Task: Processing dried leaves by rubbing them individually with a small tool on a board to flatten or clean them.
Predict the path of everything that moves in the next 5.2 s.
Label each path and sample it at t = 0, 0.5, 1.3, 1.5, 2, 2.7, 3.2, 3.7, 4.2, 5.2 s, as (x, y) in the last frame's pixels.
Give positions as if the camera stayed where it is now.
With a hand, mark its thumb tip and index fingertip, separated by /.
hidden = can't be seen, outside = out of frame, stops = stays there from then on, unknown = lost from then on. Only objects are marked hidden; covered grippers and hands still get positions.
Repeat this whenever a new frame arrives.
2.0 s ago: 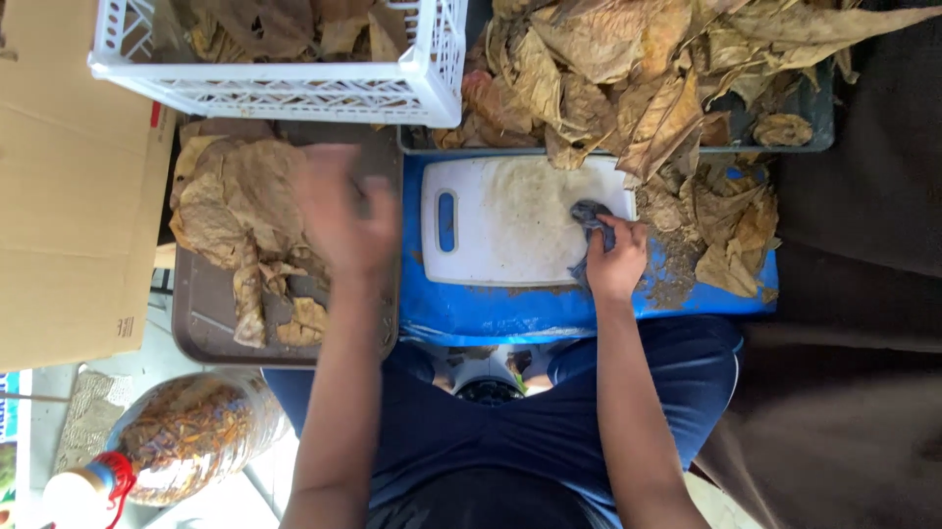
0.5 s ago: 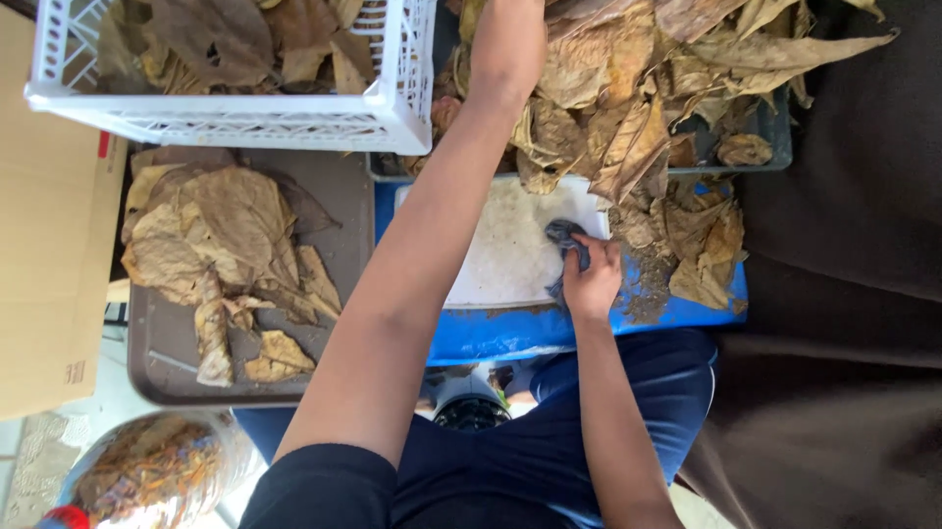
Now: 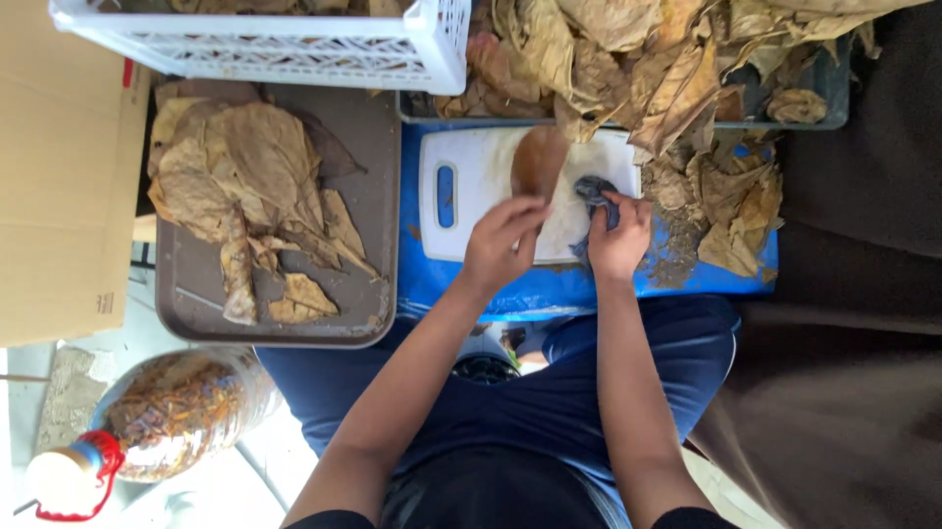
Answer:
blue-gray cloth: (596, 194) (594, 193) (603, 206) (603, 206) (605, 176) (525, 205) (529, 167) (526, 201) (539, 166) (527, 200)
small oval brown leaf: (537, 168) (522, 167) (518, 176) (521, 176) (522, 173) (529, 170) (528, 179) (532, 171) (525, 176) (533, 170)
left hand: (540, 216)/(552, 211) (524, 199)/(524, 175) (535, 223)/(519, 152) (536, 221)/(525, 154) (533, 212)/(532, 164) (539, 227)/(537, 164) (541, 223)/(517, 156) (538, 222)/(519, 148) stops
right hand: (606, 208)/(605, 193) (597, 209)/(604, 195) (519, 173)/(536, 142) (518, 177)/(538, 155) (569, 194)/(591, 169) (541, 211)/(528, 196) (536, 176)/(528, 169) (537, 212)/(529, 202) (538, 129)/(551, 110) (542, 201)/(531, 193)

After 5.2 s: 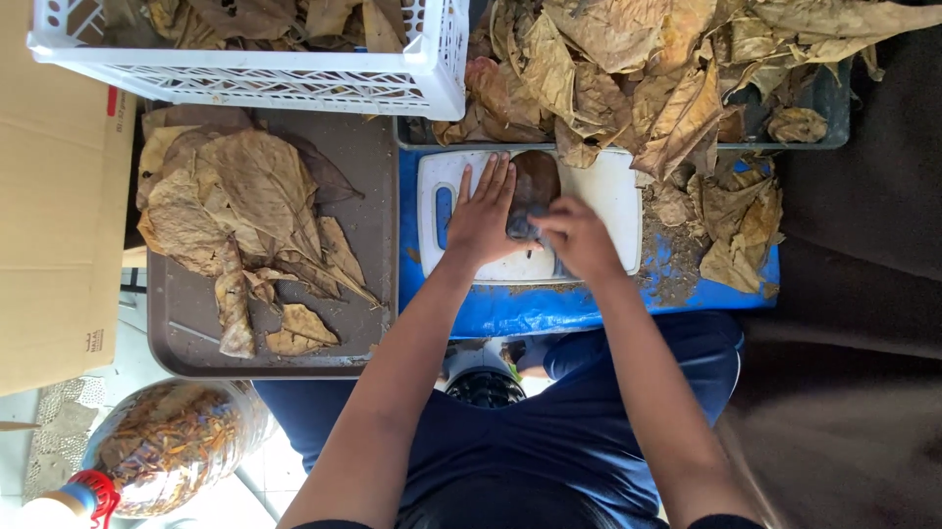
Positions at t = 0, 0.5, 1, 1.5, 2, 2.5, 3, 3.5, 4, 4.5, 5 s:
blue-gray cloth: (527, 222) (541, 190) (532, 207) (530, 216) (544, 182) (530, 217) (542, 186) (545, 178) (531, 230) (556, 183) (539, 185)
right hand: (542, 222)/(530, 214) (543, 149)/(555, 123) (542, 207)/(534, 201) (546, 222)/(536, 213) (552, 157)/(551, 143) (544, 217)/(537, 210) (549, 204)/(543, 200) (549, 156)/(550, 144) (550, 230)/(540, 228) (549, 177)/(560, 169) (544, 197)/(536, 187)

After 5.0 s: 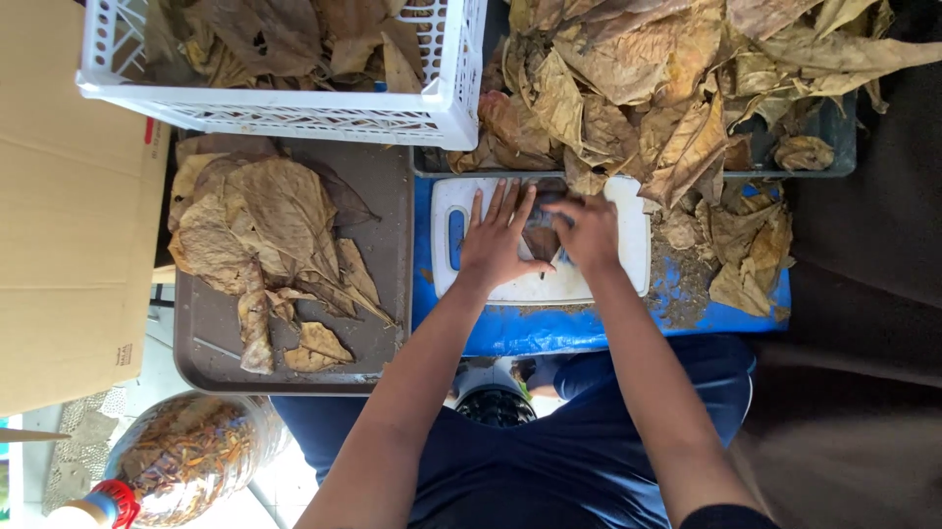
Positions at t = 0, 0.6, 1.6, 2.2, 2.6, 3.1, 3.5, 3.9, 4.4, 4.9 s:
blue-gray cloth: (549, 206) (539, 250) (544, 222) (540, 245) (560, 213) (543, 229) (553, 204) (542, 231) (572, 215) (629, 236)
left hand: (552, 266)/(533, 187) (550, 263)/(528, 188) (552, 265)/(527, 185) (551, 264)/(525, 184) (553, 265)/(526, 184) (552, 265)/(527, 184) (551, 266)/(525, 186) (548, 265)/(526, 186) (553, 267)/(525, 187) (549, 245)/(555, 225)
right hand: (554, 217)/(546, 208) (553, 251)/(547, 243) (555, 221)/(548, 215) (555, 249)/(545, 240) (567, 175)/(569, 164) (556, 227)/(547, 221) (561, 210)/(560, 204) (556, 228)/(547, 222) (579, 193)/(586, 187) (640, 249)/(640, 236)

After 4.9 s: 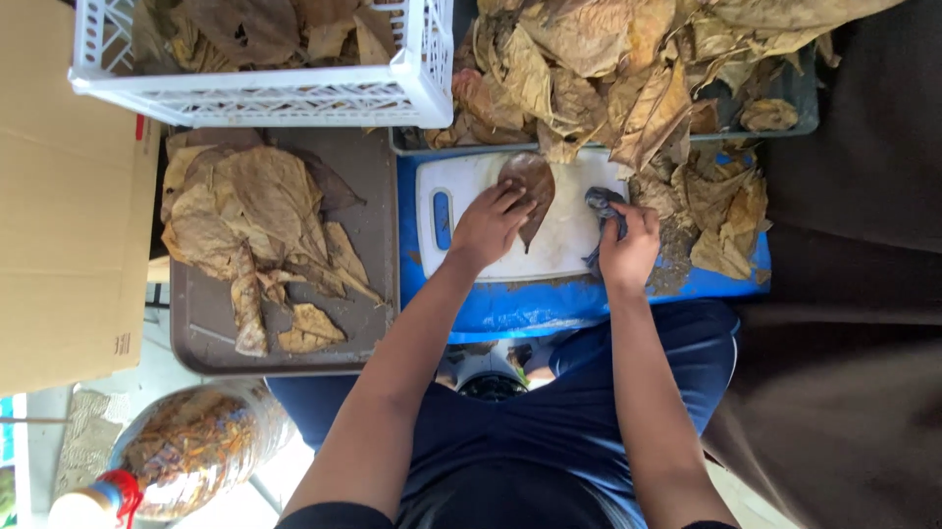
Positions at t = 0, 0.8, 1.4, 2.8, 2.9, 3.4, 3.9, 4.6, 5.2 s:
blue-gray cloth: (605, 206) (609, 210) (551, 221) (528, 219) (523, 223) (517, 192) (514, 231) (513, 212) (514, 187)
left hand: (530, 222)/(535, 203) (528, 208)/(540, 200) (526, 234)/(522, 205) (524, 237)/(514, 206) (525, 240)/(514, 194) (529, 244)/(504, 174) stops
right hand: (617, 218)/(615, 205) (620, 221)/(615, 212) (565, 231)/(555, 220) (538, 226)/(534, 215) (534, 229)/(528, 219) (527, 191)/(518, 184) (527, 229)/(520, 225) (530, 215)/(519, 206) (528, 198)/(521, 190)

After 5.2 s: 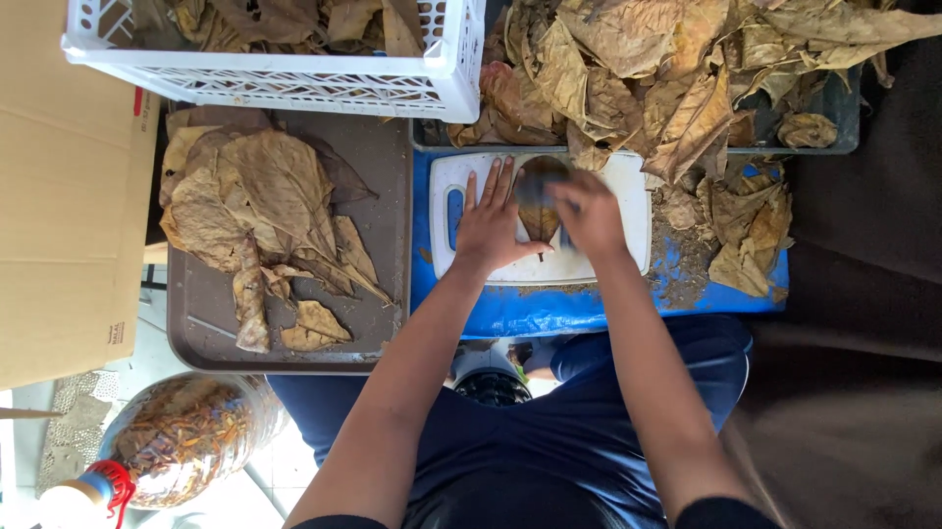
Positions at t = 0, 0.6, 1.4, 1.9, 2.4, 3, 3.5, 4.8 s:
blue-gray cloth: (539, 188) (540, 165) (533, 162) (540, 190) (536, 231) (543, 172) (544, 170) (539, 216)
right hand: (553, 201)/(546, 192) (555, 163)/(553, 152) (546, 172)/(539, 163) (548, 196)/(541, 185) (552, 231)/(545, 221) (557, 179)/(555, 167) (554, 164)/(559, 148) (548, 214)/(541, 207)

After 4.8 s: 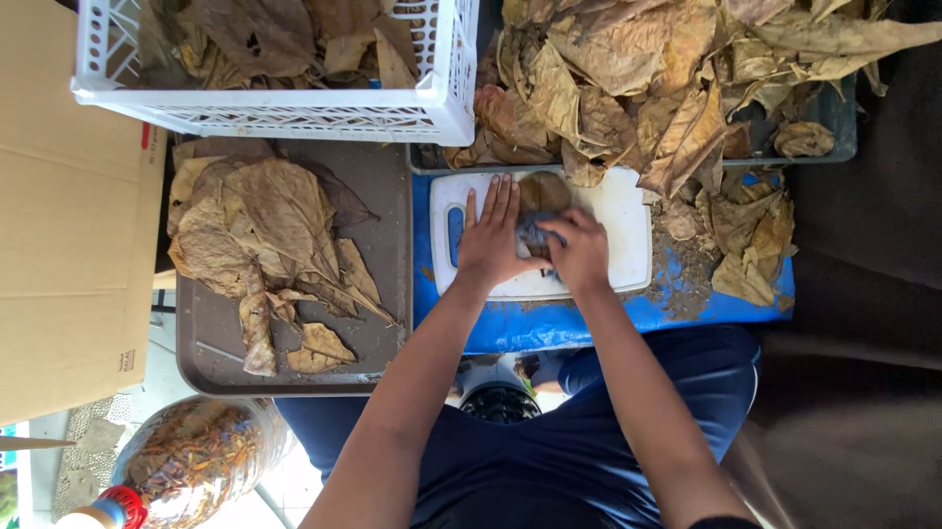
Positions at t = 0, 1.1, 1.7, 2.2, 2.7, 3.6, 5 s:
blue-gray cloth: (537, 232) (545, 198) (535, 192) (562, 200) (593, 234) stops
small oval brown leaf: (540, 206) (535, 219) (532, 219) (536, 212) (524, 195) (261, 225) (272, 224)
left hand: (550, 260)/(518, 185) (552, 263)/(517, 187) (549, 262)/(517, 188) (544, 254)/(521, 184) (531, 224)/(524, 195) (295, 251)/(272, 233) unknown
right hand: (546, 230)/(538, 224) (553, 175)/(566, 157) (541, 199)/(534, 190) (574, 205)/(574, 187) (605, 243)/(603, 230) stops

